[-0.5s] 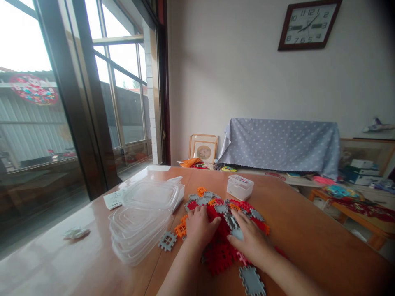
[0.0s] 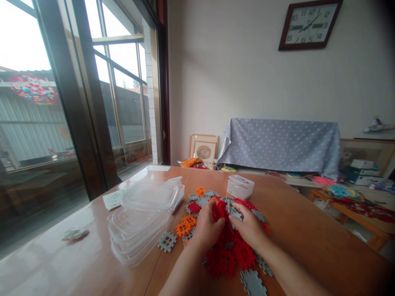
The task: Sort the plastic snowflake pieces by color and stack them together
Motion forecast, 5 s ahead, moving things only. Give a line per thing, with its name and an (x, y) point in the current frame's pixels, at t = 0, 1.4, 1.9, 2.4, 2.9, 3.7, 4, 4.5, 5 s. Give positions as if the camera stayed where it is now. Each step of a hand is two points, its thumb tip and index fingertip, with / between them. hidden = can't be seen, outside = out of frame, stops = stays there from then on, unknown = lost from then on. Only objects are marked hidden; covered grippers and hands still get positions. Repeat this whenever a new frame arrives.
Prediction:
pile of red, grey and orange plastic pieces: (222, 229) (229, 231) (229, 237) (229, 238) (224, 234) (228, 235) (229, 236) (224, 231) (216, 231)
solid grey square piece: (253, 283) (253, 283) (253, 283) (253, 283) (259, 295) (255, 291) (255, 291) (261, 291) (257, 282)
left hand: (221, 220)/(218, 203) (227, 221)/(225, 206) (230, 221)/(232, 215) (221, 214)/(221, 210) (225, 215)/(225, 216) (219, 217)/(215, 209) (242, 238)/(230, 209) (223, 224)/(219, 214) (205, 215)/(203, 199)
right hand: (231, 215)/(231, 203) (241, 208)/(244, 201) (257, 199)/(252, 197) (258, 294)/(258, 238) (239, 243)/(238, 218) (266, 227)/(262, 219) (269, 290)/(268, 242) (244, 251)/(244, 226) (242, 225)/(240, 216)

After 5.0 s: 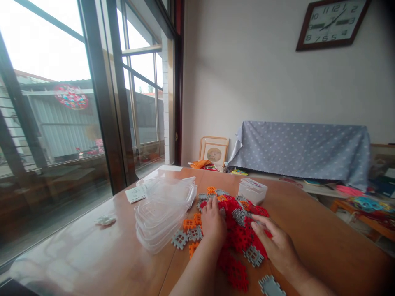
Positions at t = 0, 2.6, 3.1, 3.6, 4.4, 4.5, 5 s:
pile of red, grey and orange plastic pieces: (228, 230) (233, 225) (236, 226) (232, 224) (237, 230) (238, 231) (237, 227)
clear plastic lid: (168, 189) hidden (257, 178) stops
left hand: (218, 214)/(216, 199) (228, 222)/(222, 210) (233, 224)/(223, 210) (242, 232)/(227, 211) (231, 221)/(235, 206) (237, 224)/(240, 206) (234, 218)/(226, 209)

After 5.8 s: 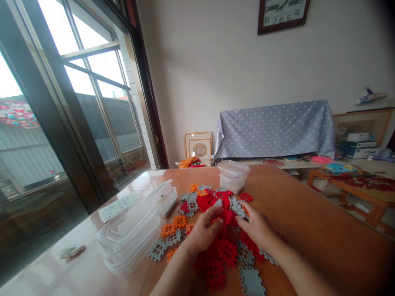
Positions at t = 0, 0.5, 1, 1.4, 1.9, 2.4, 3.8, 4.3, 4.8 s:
pile of red, grey and orange plastic pieces: (221, 225) (224, 226) (223, 225) (224, 221) (220, 214) (223, 214) (221, 222) (227, 222) (227, 228)
left hand: (224, 221)/(225, 211) (230, 230)/(228, 221) (223, 218)/(223, 217) (209, 196)/(210, 200) (209, 187)/(204, 187) (211, 189)/(205, 190) (197, 200)/(190, 201) unknown
right hand: (239, 216)/(238, 201) (246, 207)/(247, 201) (230, 226)/(227, 208) (222, 283)/(208, 236) (219, 252)/(208, 236) (218, 252)/(207, 237) (223, 281)/(210, 234) stops

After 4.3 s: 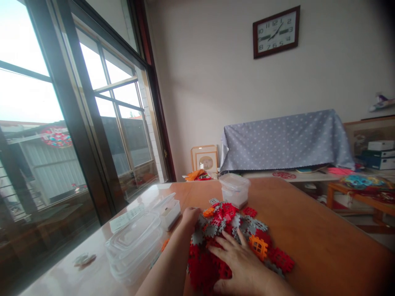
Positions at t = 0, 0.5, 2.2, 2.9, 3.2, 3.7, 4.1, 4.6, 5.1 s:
pile of red, grey and orange plastic pieces: (223, 236) (224, 242) (221, 241) (226, 242) (225, 242) (222, 243) (215, 244) (211, 236) (208, 232)
right hand: outside/(208, 247) (217, 294)/(210, 249) (218, 281)/(213, 243) (249, 219)/(260, 213) (240, 231)/(243, 217) (226, 235)/(225, 221) (214, 242)/(209, 224) (208, 202)/(208, 198) (202, 204)/(203, 201)

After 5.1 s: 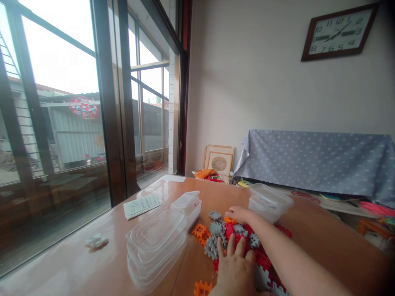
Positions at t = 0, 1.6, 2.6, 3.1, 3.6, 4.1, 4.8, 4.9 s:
pile of red, grey and orange plastic pieces: (238, 247) (260, 271) (259, 271) (268, 288) (264, 283) (255, 265) (249, 248) (251, 249)
left hand: (275, 293)/(259, 254) (262, 283)/(249, 242) (239, 244)/(239, 246) (231, 226)/(224, 224) (239, 236)/(227, 229) (237, 243)/(228, 235) (242, 245)/(235, 237) (251, 251)/(241, 237)
right hand: (227, 210)/(227, 207) (270, 229)/(275, 238) (251, 226)/(248, 223) (297, 247)/(285, 241) outside outside/(267, 273) (304, 272)/(296, 254) (319, 271)/(311, 258)

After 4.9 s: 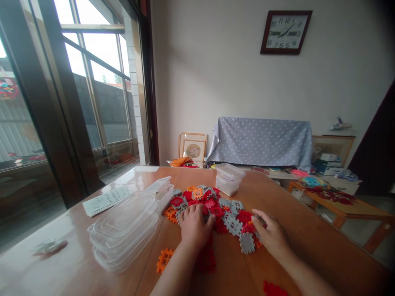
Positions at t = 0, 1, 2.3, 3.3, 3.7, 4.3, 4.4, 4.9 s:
red square piece: (275, 290) (275, 290) (275, 290) (275, 290) (275, 290) (267, 265) (264, 268) (255, 279)
left hand: (212, 216)/(205, 208) (237, 249)/(224, 212) (218, 227)/(221, 221) (213, 221)/(214, 212) (194, 211)/(193, 198) (239, 271)/(235, 231) (235, 262)/(234, 232) (226, 230)/(227, 234)
right hand: (255, 217)/(252, 211) (247, 219)/(241, 211) (243, 214)/(248, 219) (215, 202)/(218, 204) (223, 194)/(221, 198) (257, 258)/(248, 223) (253, 250)/(246, 219) (249, 237)/(246, 221)

